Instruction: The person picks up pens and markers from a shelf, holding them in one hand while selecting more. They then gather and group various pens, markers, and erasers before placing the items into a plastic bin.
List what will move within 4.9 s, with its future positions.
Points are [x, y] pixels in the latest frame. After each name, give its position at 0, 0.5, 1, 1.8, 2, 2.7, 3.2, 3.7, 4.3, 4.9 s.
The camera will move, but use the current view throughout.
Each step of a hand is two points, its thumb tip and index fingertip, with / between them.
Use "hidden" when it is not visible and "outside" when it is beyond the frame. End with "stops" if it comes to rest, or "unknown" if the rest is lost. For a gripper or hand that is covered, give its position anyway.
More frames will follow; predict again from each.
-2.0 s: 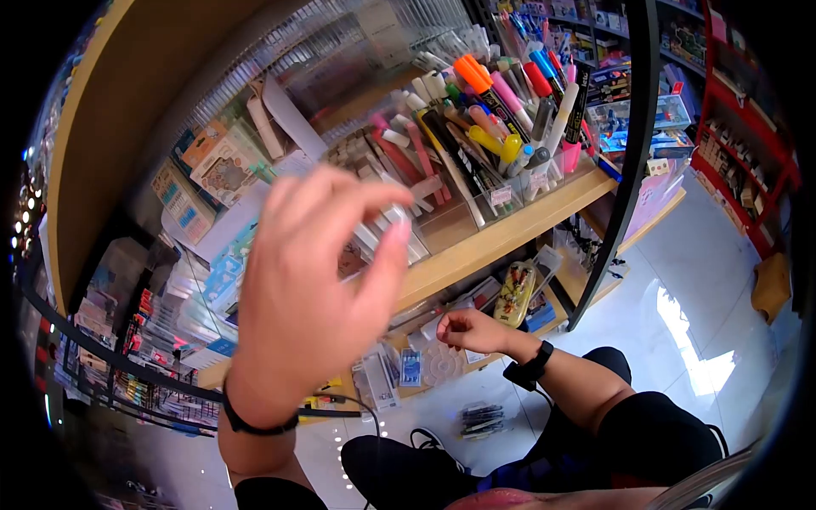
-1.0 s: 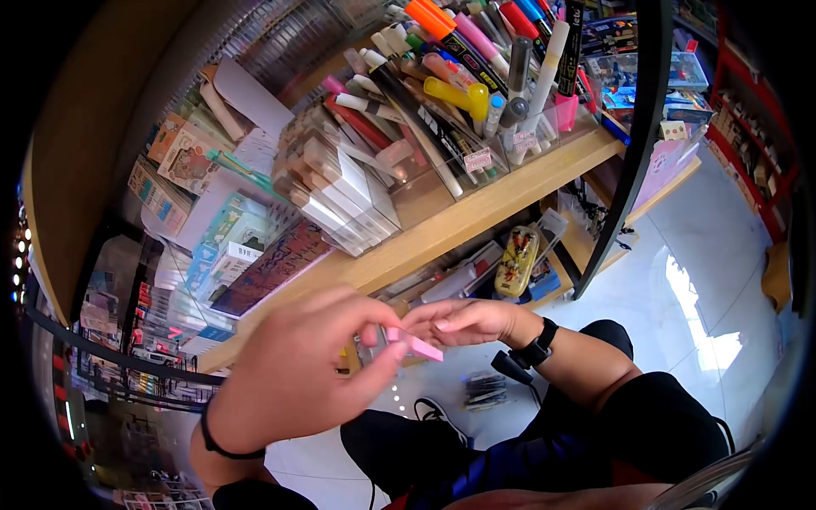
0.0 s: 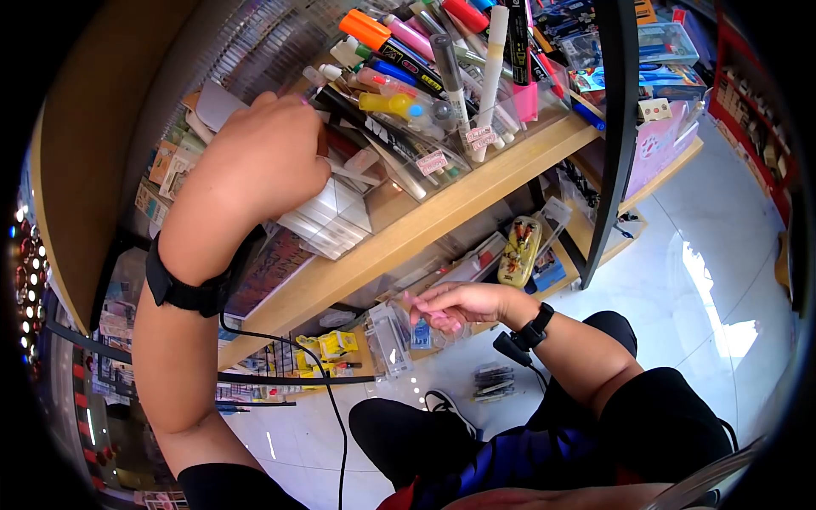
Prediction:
pink highlighter: [431, 311] [430, 310] [431, 309] [419, 310] [408, 306] [416, 296] [421, 289] [421, 281] [428, 276] [426, 275]
white highlighter with grey cap: [353, 175] [351, 175] [302, 121] [397, 340] [414, 333] [417, 308] [419, 291] [419, 283] [426, 276] [424, 277]
left hand: [309, 156]/[305, 149] [310, 150]/[301, 143] [254, 109]/[242, 108] [371, 336]/[373, 331] [389, 327]/[388, 314] [393, 337]/[391, 313] [356, 484]/outside [293, 120]/[286, 100] [303, 86]/[301, 79] [302, 160]/[289, 137]
right hand: [418, 301]/[415, 322] [418, 298]/[415, 318] [421, 287]/[411, 309] [420, 295]/[398, 305] [409, 306]/[400, 313] [414, 321]/[411, 325] [419, 299]/[413, 301] [419, 291]/[414, 295] [423, 282]/[417, 286] [420, 282]/[416, 287]

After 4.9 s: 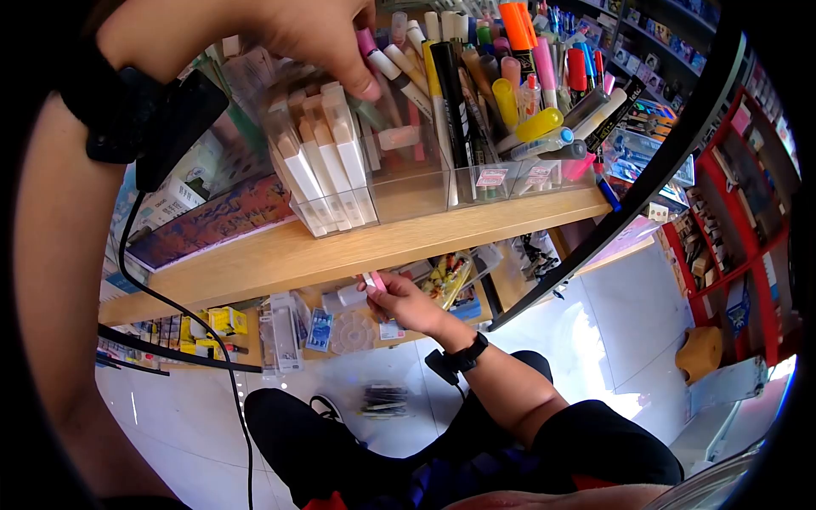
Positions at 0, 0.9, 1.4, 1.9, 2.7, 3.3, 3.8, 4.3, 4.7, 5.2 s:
pink highlighter: [379, 282] [380, 280] [381, 280] [381, 279] [381, 280] [382, 280] [384, 280] [386, 280] [387, 278] [376, 330]
white highlighter with grey cap: [369, 282] [370, 280] [371, 279] [373, 280] [373, 281] [373, 280] [376, 281] [377, 281] [379, 279] [366, 333]
red highlighter: [374, 96] [374, 96] [374, 96] [374, 96] [374, 96] [367, 85] [362, 81] [374, 80] [350, 6] [352, 366]
left hand: [373, 102]/[347, 68] [389, 40]/[397, 25] [423, 34]/[429, 20] [353, 64]/[367, 24] [357, 74]/[362, 56] [352, 69]/[356, 49] [334, 72]/[330, 55] [367, 50]/[374, 37] outside [334, 365]/[321, 355]
right hand: [367, 287]/[359, 290] [370, 288]/[362, 290] [372, 288]/[363, 291] [374, 290]/[365, 293] [374, 291]/[366, 293] [374, 291]/[366, 294] [375, 290]/[371, 297] [376, 290]/[373, 298] [378, 290]/[370, 292] [370, 348]/[352, 344]

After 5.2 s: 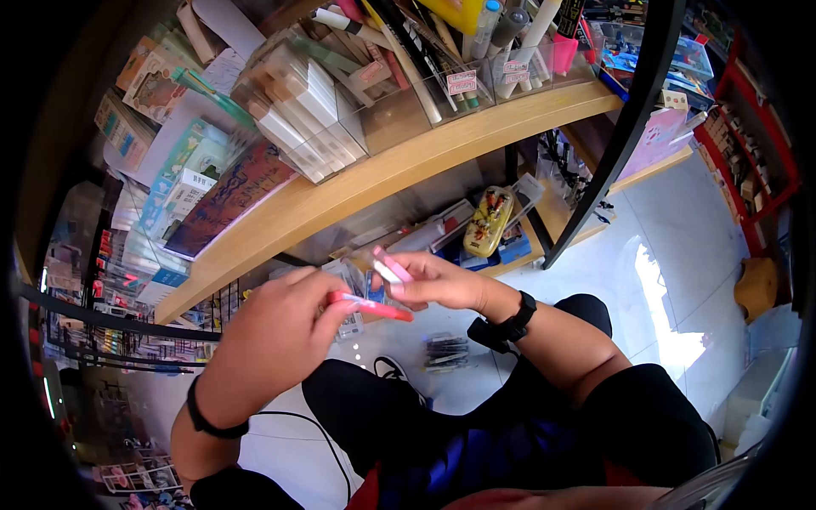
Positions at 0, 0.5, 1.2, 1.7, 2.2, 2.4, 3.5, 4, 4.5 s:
red highlighter: [371, 306] [391, 258] [418, 228] [403, 283] [429, 241] [434, 219] [432, 213] stops
green highlighter: [325, 57] [325, 57] [280, 10] [378, 304] [420, 288] [419, 268] [412, 252] stops
left hand: [346, 303]/[334, 296] [308, 45]/[293, 17] [203, 9]/[190, 11] [369, 308]/[358, 296] [293, 22]/outside [325, 18]/[294, 20] outside [300, 12]/[304, 3] [307, 28]/[303, 18]
right hand: [390, 286]/[376, 286] [387, 279]/[401, 281] [408, 239]/[415, 247] [386, 309]/[385, 299] [403, 262]/[408, 271] [405, 237]/[410, 245] [401, 216]/[399, 224] [404, 215]/[403, 223] [403, 215]/[406, 224]

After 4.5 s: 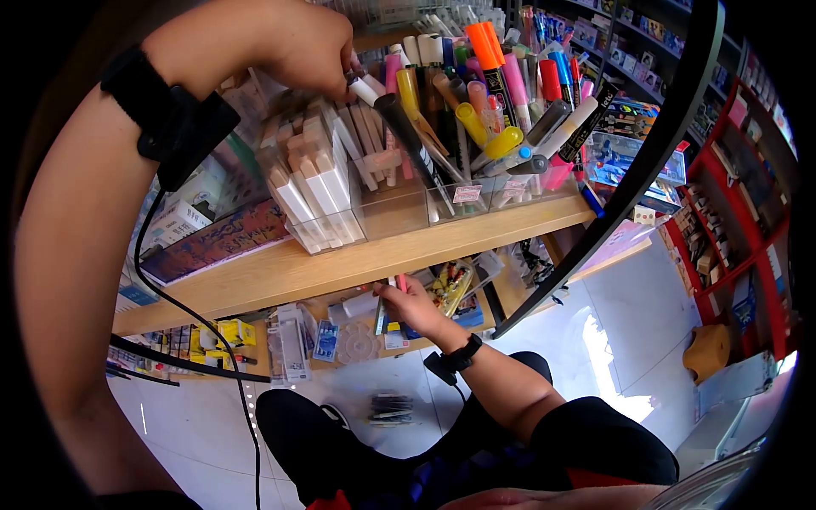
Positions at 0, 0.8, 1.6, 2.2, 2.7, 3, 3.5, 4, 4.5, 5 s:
red highlighter: [402, 284] [405, 281] [404, 281] [402, 293] [401, 324] [381, 347] [367, 346] [371, 308] stops
green highlighter: [380, 316] [383, 315] [381, 317] [385, 336] [394, 354] hidden hidden hidden hidden hidden
bunch of white highlighters: [367, 131] [367, 128] [367, 113] [268, 12] [374, 411] [384, 381] [360, 356] [364, 318] [367, 314] [377, 344]
white highlighter with grey cap: hidden hidden hidden hidden hidden hidden [353, 148] [353, 148] [347, 131] [344, 406]
left hand: [339, 95]/[334, 78] [341, 88]/[349, 67] [351, 66]/[352, 50] outside [337, 413]/[340, 392] [359, 370]/[363, 358] [352, 367]/[349, 350] [348, 116]/[354, 83] [339, 80]/[319, 71] [333, 410]/[326, 393]
right hand: [377, 284]/[377, 292] [382, 282]/[380, 290] [379, 284]/[381, 292] [380, 301]/[383, 311] [375, 338]/[367, 354] [366, 358]/[356, 371] [367, 380]/[364, 373] [367, 337]/[363, 332] [371, 333]/[367, 327] [364, 341]/[361, 335]

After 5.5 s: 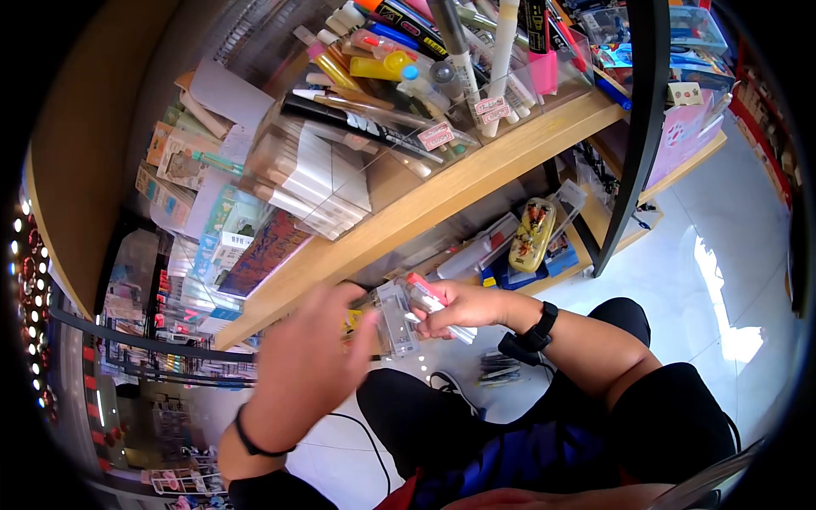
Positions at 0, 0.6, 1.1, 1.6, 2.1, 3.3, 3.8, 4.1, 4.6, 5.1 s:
pink highlighter: hidden hidden hidden hidden hidden hidden hidden [407, 319] [401, 319] [386, 312]
red highlighter: [427, 289] [438, 265] [440, 265] [441, 264] [441, 280] [395, 311] [400, 297] [408, 315] [407, 299] [387, 312]
bunch of white highlighters: [444, 319] [453, 301] [456, 300] [455, 302] [455, 318] [390, 314] [402, 321] [400, 325] [394, 327] [385, 326]
white highlighter with grey cap: [431, 306] [443, 286] [445, 284] hidden hidden hidden hidden hidden hidden hidden
white highlighter with brown cap: hidden [323, 132] [326, 128] [207, 173] [407, 359] hidden hidden hidden hidden hidden
left hand: [355, 309]/[342, 296] [293, 109]/[289, 92] [298, 127]/[294, 96] [166, 194]/[175, 185] [386, 349]/[391, 341] [381, 318]/[403, 304] [394, 316]/[415, 308] [402, 322]/[418, 316] [391, 309]/[410, 311] [376, 306]/[385, 293]
right hand: [426, 329]/[424, 317] [432, 299]/[431, 290] [435, 300]/[434, 288] [432, 299]/[430, 287] [428, 315]/[432, 311] [380, 329]/[389, 299] [398, 298]/[398, 296] [396, 302]/[402, 290] [403, 283]/[402, 276] [409, 334]/[395, 334]

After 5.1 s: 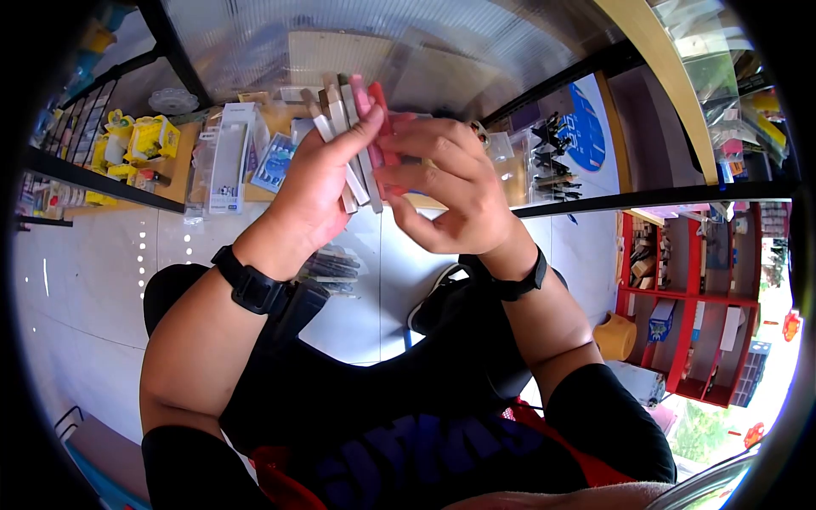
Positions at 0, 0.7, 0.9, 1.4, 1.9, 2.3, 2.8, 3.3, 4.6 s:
red highlighter: [384, 122] [415, 121] [403, 128] [408, 107] [392, 141] [436, 142] [517, 130] [481, 126] hidden
bunch of white highlighters: [340, 147] [382, 126] [374, 137] [378, 122] [373, 139] [414, 136] [484, 129] [469, 125] hidden
left hand: [369, 98]/[387, 90] [425, 151]/[407, 129] [428, 147]/[409, 109] [414, 152]/[401, 122] [376, 188]/[346, 87] [402, 192]/[393, 89] [398, 87]/[428, 94] [435, 107]/[459, 109] [228, 176]/[239, 165]
right hand: [400, 186]/[393, 172] [414, 122]/[360, 110] [429, 120]/[371, 105] [416, 118]/[358, 111] [353, 144]/[336, 143] [397, 129]/[377, 125] [485, 105]/[472, 111] [458, 115]/[460, 115] [317, 189]/[314, 167]

